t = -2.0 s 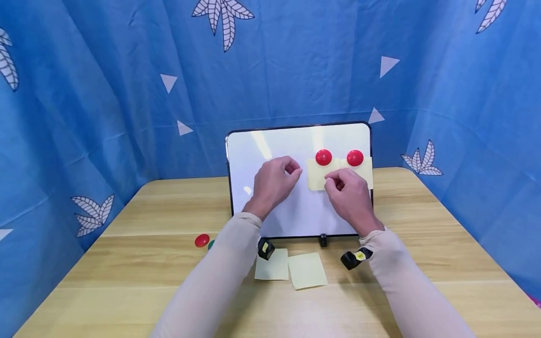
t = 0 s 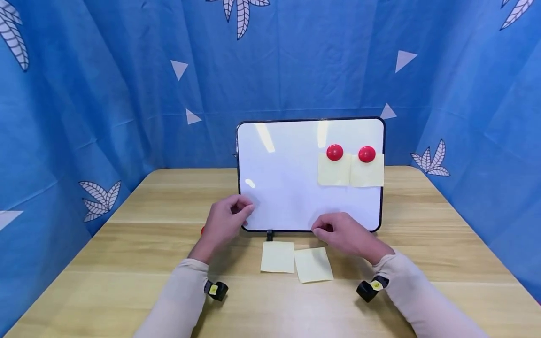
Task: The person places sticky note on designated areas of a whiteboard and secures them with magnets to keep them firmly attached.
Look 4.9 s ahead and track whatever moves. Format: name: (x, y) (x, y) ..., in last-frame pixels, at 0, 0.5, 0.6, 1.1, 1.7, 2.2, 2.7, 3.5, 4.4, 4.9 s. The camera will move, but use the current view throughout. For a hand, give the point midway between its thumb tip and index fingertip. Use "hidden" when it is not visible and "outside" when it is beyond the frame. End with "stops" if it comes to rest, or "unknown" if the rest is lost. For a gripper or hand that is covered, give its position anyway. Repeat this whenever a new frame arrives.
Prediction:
yellow sticky note: (314, 265) (314, 265) (314, 265) (314, 265) (314, 265) (313, 263) (313, 263) (313, 267) (310, 255) (305, 246)
left hand: (249, 208) (227, 202) (224, 202) (215, 210) (209, 220) (207, 226) stops
right hand: (311, 235) (310, 244) (310, 244) (311, 250) (314, 255) (314, 255) (317, 257) (316, 255) (313, 242) (308, 237)

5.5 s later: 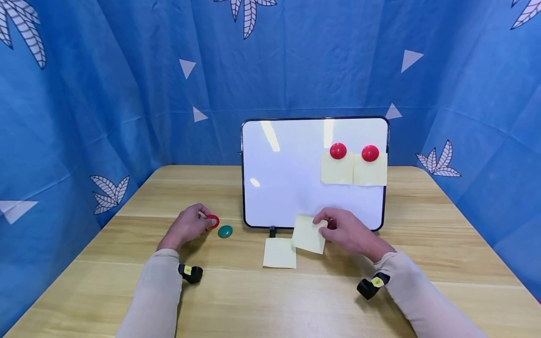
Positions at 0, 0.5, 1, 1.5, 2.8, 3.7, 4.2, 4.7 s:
red round magnet: (212, 221) (212, 220) (211, 220) (211, 220) (211, 219) (218, 199) (230, 195) (246, 180)
yellow sticky note: (309, 234) (311, 229) (314, 214) (311, 205) (305, 172) (303, 169) stops
left hand: (208, 220) (210, 220) (209, 220) (209, 219) (209, 217) (214, 196) (228, 191) (244, 178)
right hand: (315, 229) (317, 221) (319, 205) (316, 194) (315, 164) stops

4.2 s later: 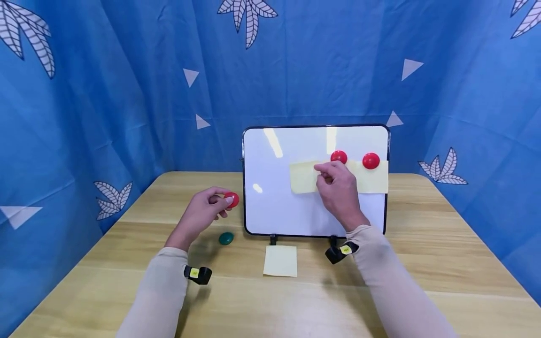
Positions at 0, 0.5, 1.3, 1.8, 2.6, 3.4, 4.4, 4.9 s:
red round magnet: (231, 200) (247, 185) (292, 168) (302, 161) (305, 159) stops
left hand: (228, 196) (245, 183) (290, 166) (300, 158) (303, 156) (301, 155) (287, 162) (275, 182)
right hand: (313, 171) (314, 170) (314, 169) (314, 170) (313, 171) (315, 173) (313, 176) (296, 199)

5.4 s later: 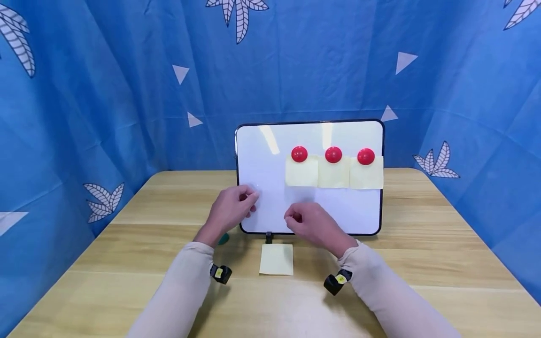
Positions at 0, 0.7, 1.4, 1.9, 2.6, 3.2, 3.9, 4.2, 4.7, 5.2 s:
left hand: (254, 199) (236, 211) (224, 214) (228, 220) (221, 220) (220, 224) (223, 233) (223, 237) stops
right hand: (284, 223) (282, 242) (285, 251) (287, 253) (283, 253) (275, 250) (277, 254) (278, 253) (277, 250) (276, 249)

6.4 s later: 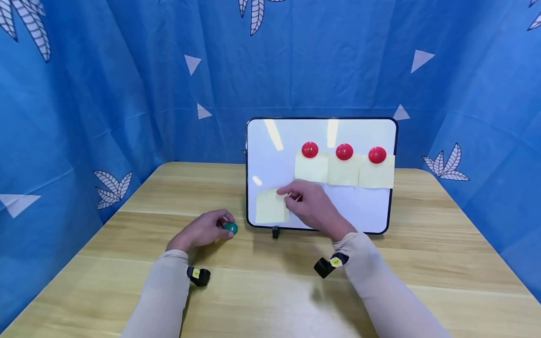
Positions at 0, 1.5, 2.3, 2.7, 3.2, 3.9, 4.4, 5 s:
green round magnet: (230, 228) (229, 228) (228, 226) (228, 224) (228, 221) (227, 204) (230, 188) (250, 169)
yellow sticky note: (272, 206) (277, 164) stops
left hand: (229, 230) (228, 230) (228, 228) (228, 223) (227, 219) (224, 201) (227, 184) (246, 165)
right hand: (279, 197) (284, 160) stops

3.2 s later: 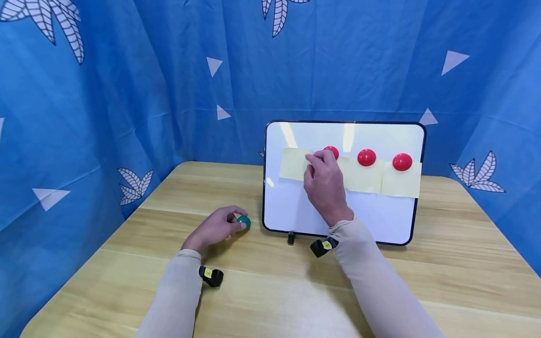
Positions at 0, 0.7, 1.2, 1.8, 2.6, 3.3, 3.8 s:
green round magnet: (243, 223) (243, 206) (247, 190) (268, 172) (285, 156) (294, 155) (297, 149)
left hand: (242, 221) (240, 203) (244, 186) (264, 168) (281, 151) (291, 151) (294, 146)

